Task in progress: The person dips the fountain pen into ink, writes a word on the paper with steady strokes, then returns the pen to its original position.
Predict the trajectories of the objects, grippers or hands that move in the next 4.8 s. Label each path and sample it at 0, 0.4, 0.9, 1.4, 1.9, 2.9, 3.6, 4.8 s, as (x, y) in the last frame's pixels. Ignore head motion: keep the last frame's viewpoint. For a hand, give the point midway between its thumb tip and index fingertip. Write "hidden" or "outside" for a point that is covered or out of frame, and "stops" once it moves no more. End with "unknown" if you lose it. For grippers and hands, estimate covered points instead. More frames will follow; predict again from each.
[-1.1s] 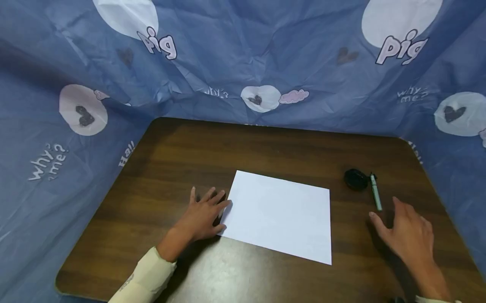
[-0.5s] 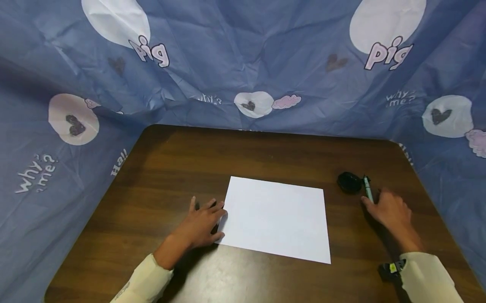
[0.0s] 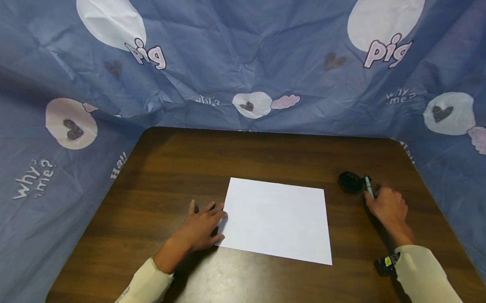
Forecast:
mint green fountain pen: (371, 192) (371, 189) (379, 190) (384, 186) (389, 190) (396, 190) (391, 189) (371, 190)
right hand: (361, 190) (364, 185) (370, 186) (374, 181) (380, 184) (385, 180) (377, 180) (352, 181)

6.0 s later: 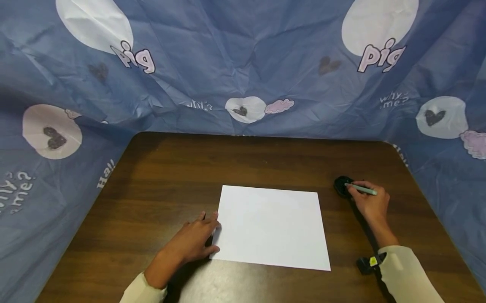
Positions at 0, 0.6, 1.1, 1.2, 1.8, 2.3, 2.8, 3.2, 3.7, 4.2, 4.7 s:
mint green fountain pen: (361, 189) (361, 190) (361, 189) (363, 189) (367, 189) (366, 189) (367, 189) (367, 189) (367, 186) (343, 186) (308, 189)
right hand: (342, 183) (342, 183) (343, 183) (344, 182) (348, 181) (348, 181) (349, 181) (349, 181) (349, 177) (326, 176) (292, 179)

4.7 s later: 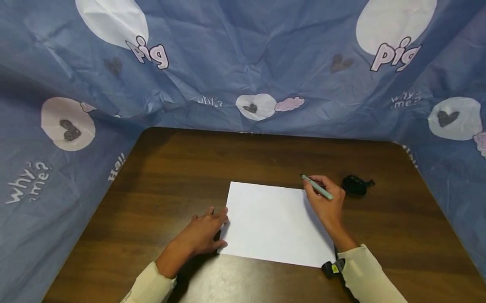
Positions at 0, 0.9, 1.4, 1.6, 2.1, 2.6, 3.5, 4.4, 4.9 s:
mint green fountain pen: (317, 187) (271, 198) (265, 200) (265, 201) (264, 201) (264, 201) (264, 201) (275, 201) (285, 202)
right hand: (302, 177) (258, 192) (252, 196) (251, 197) (252, 197) (252, 197) (252, 197) (261, 197) (271, 198)

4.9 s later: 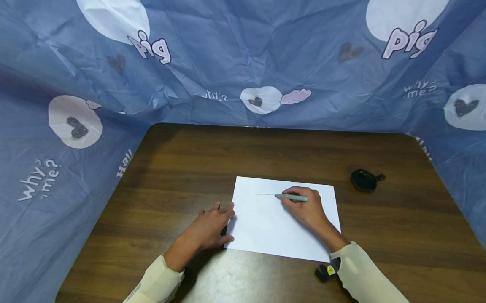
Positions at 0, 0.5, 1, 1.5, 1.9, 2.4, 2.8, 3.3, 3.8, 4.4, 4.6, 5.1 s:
mint green fountain pen: (292, 197) (311, 199) (332, 202) (335, 203) (332, 198) (302, 192) (296, 192) (296, 192) (296, 195) (292, 203) (289, 208) (277, 219)
right hand: (277, 194) (294, 196) (313, 197) (315, 198) (312, 193) (287, 187) (283, 186) (282, 188) (282, 190) (279, 198) (275, 203) (264, 213)

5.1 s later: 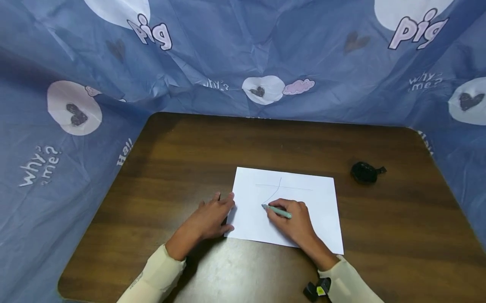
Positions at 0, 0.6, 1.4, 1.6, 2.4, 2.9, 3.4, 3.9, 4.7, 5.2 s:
mint green fountain pen: (277, 210) (270, 216) (293, 196) (293, 196) (294, 197) (295, 200) (305, 212) (317, 223) (323, 227) (323, 226)
right hand: (264, 204) (256, 209) (280, 189) (280, 189) (280, 189) (282, 193) (290, 203) (300, 212) (306, 215) (306, 216)

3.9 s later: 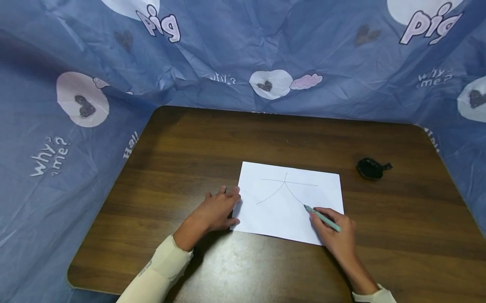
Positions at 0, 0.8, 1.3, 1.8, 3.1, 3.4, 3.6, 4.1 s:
mint green fountain pen: (323, 219) (329, 222) (329, 222) (328, 222) (390, 190) (401, 184) (397, 181) (389, 177)

